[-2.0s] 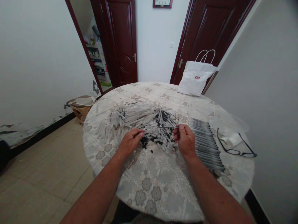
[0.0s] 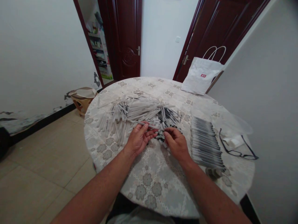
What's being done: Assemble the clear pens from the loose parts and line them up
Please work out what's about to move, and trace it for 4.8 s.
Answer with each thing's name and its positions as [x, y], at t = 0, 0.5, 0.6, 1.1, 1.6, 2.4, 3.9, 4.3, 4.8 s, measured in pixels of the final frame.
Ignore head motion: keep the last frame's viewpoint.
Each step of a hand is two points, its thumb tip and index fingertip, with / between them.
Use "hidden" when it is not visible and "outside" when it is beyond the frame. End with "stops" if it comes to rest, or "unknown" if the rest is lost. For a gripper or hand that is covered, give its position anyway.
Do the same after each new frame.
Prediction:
clear pen barrel: [147, 125] [151, 127] [151, 127] [150, 128] [152, 130] [152, 130] [171, 124] [172, 127] [162, 128]
left hand: [150, 125]/[148, 125] [153, 127]/[150, 126] [153, 127]/[150, 126] [155, 128]/[153, 127] [156, 130]/[154, 129] [156, 130]/[154, 129] [158, 141]/[162, 138] [157, 135]/[160, 133] [148, 124]/[149, 125]
right hand: [165, 133]/[165, 131] [163, 133]/[163, 132] [163, 134]/[163, 132] [164, 134]/[163, 132] [166, 134]/[165, 140] [165, 135]/[164, 138] [178, 128]/[176, 126] [180, 128]/[178, 126] [175, 130]/[174, 129]

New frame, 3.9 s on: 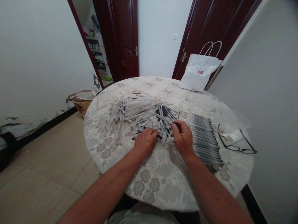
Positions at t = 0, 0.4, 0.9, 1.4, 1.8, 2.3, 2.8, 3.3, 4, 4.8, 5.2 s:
clear pen barrel: [167, 121] [168, 124] [158, 126] [156, 126] [149, 130] [149, 131] [172, 135] [202, 145] hidden hidden hidden
left hand: [155, 139]/[159, 136] [154, 133]/[157, 131] [144, 123]/[145, 123] [144, 123]/[145, 123] [138, 119]/[140, 117] [140, 119]/[141, 119] [146, 122]/[149, 124] [142, 120]/[142, 122] [141, 122]/[141, 121] [118, 132]/[119, 130] [118, 132]/[117, 129]
right hand: [174, 125]/[172, 124] [176, 125]/[174, 123] [171, 128]/[170, 126] [170, 128]/[169, 127] [157, 138]/[153, 133] [155, 136]/[152, 137] [174, 137]/[171, 137] [208, 147]/[206, 147] [169, 134]/[172, 134] [173, 129]/[175, 131] [170, 128]/[173, 129]

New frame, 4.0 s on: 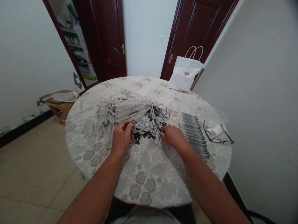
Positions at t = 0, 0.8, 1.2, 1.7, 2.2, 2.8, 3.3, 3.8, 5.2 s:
clear pen barrel: hidden hidden hidden [106, 139] [136, 121] [132, 120] [132, 122] [142, 127] [137, 124]
black ink refill: hidden [165, 126] [163, 126] [162, 126] [161, 124] [157, 124] [154, 125] [154, 131] hidden
left hand: [133, 124]/[133, 123] [109, 136]/[110, 134] [108, 137]/[107, 133] [106, 147]/[105, 139] [139, 122]/[137, 120] [134, 118]/[133, 120] [136, 118]/[134, 121] [149, 126]/[145, 126] [136, 119]/[135, 123]
right hand: [162, 133]/[164, 134] [165, 129]/[167, 130] [163, 128]/[165, 128] [162, 128]/[162, 129] [164, 126]/[162, 124] [166, 127]/[163, 126] [164, 129]/[162, 127] [156, 132]/[156, 132] [155, 136]/[155, 134]

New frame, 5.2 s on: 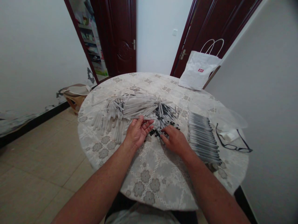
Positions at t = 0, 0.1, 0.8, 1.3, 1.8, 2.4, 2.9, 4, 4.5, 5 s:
clear pen barrel: [145, 121] [144, 121] [147, 121] [149, 123] [149, 123] [151, 124] [151, 124] [150, 124] [152, 126] [161, 125]
small black pen tip: hidden [159, 134] [161, 126] [162, 126] [161, 126] hidden hidden hidden hidden hidden
left hand: [144, 116]/[142, 120] [144, 116]/[142, 120] [150, 119]/[147, 119] [155, 123]/[152, 121] [155, 122]/[152, 122] [157, 124]/[154, 123] [157, 124]/[154, 124] [157, 125]/[154, 124] [158, 124]/[154, 124] [157, 123]/[156, 126]
right hand: [162, 135]/[162, 132] [160, 136]/[159, 133] [162, 127]/[161, 126] [162, 127]/[164, 126] [163, 128]/[163, 126] [165, 126]/[164, 133] [166, 127]/[164, 136] [164, 130]/[163, 131] [165, 129]/[164, 134] [169, 126]/[166, 125]

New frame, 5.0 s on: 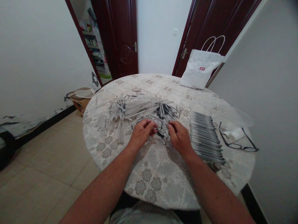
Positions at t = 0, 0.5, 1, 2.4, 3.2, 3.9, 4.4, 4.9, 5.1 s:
clear pen barrel: [162, 124] [173, 118] [172, 118] [155, 124] [154, 124] [152, 125] [155, 126] [204, 140] [204, 144]
left hand: [157, 123]/[157, 126] [162, 145]/[165, 139] [157, 139]/[159, 136] [149, 120]/[150, 119] [141, 116]/[141, 116] [144, 116]/[144, 117] [151, 118]/[150, 118] [155, 122]/[154, 123] [152, 120]/[151, 121]
right hand: [169, 126]/[167, 125] [179, 121]/[177, 119] [178, 122]/[176, 120] [167, 130]/[164, 128] [165, 130]/[163, 128] [161, 133]/[157, 130] [159, 132]/[157, 132] [208, 143]/[205, 143] [212, 147]/[211, 148]

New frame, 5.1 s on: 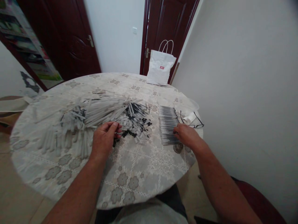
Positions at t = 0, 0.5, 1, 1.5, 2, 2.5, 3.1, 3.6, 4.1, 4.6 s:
clear pen barrel: hidden hidden hidden hidden hidden hidden [113, 125] [92, 121] [98, 123] [98, 123]
black ink refill: hidden hidden hidden hidden hidden hidden [135, 116] [133, 121] [128, 122] [124, 124]
left hand: [118, 123]/[119, 125] [115, 123]/[116, 125] [113, 125]/[115, 124] [112, 125]/[113, 124] [110, 127]/[111, 119] [110, 129]/[110, 124] [116, 128]/[118, 122] [100, 121]/[93, 122] [105, 122]/[102, 122] [109, 122]/[107, 122]
right hand: [176, 134]/[175, 135] [170, 132]/[171, 133] [137, 123]/[140, 122] [137, 124]/[138, 126] [136, 119]/[136, 121] [135, 121]/[134, 123] [136, 118]/[134, 118] [139, 121]/[138, 123] [137, 121]/[136, 124] [130, 125]/[128, 126]

